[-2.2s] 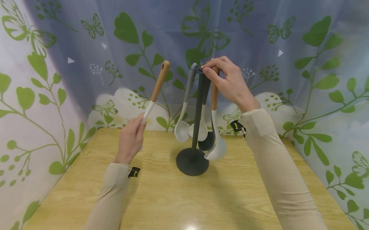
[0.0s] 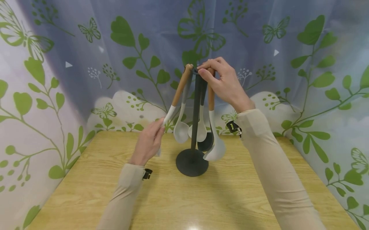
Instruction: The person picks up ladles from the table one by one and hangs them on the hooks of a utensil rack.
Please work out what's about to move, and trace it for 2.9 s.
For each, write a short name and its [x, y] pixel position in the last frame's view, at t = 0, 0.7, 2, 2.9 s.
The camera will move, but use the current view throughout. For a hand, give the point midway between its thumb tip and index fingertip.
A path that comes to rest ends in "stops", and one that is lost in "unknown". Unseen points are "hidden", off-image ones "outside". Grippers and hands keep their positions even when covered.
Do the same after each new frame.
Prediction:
white ladle with wooden handle: [171, 111] [178, 111] [181, 111] [181, 111]
left hand: [167, 124] [174, 125] [171, 127] [160, 131]

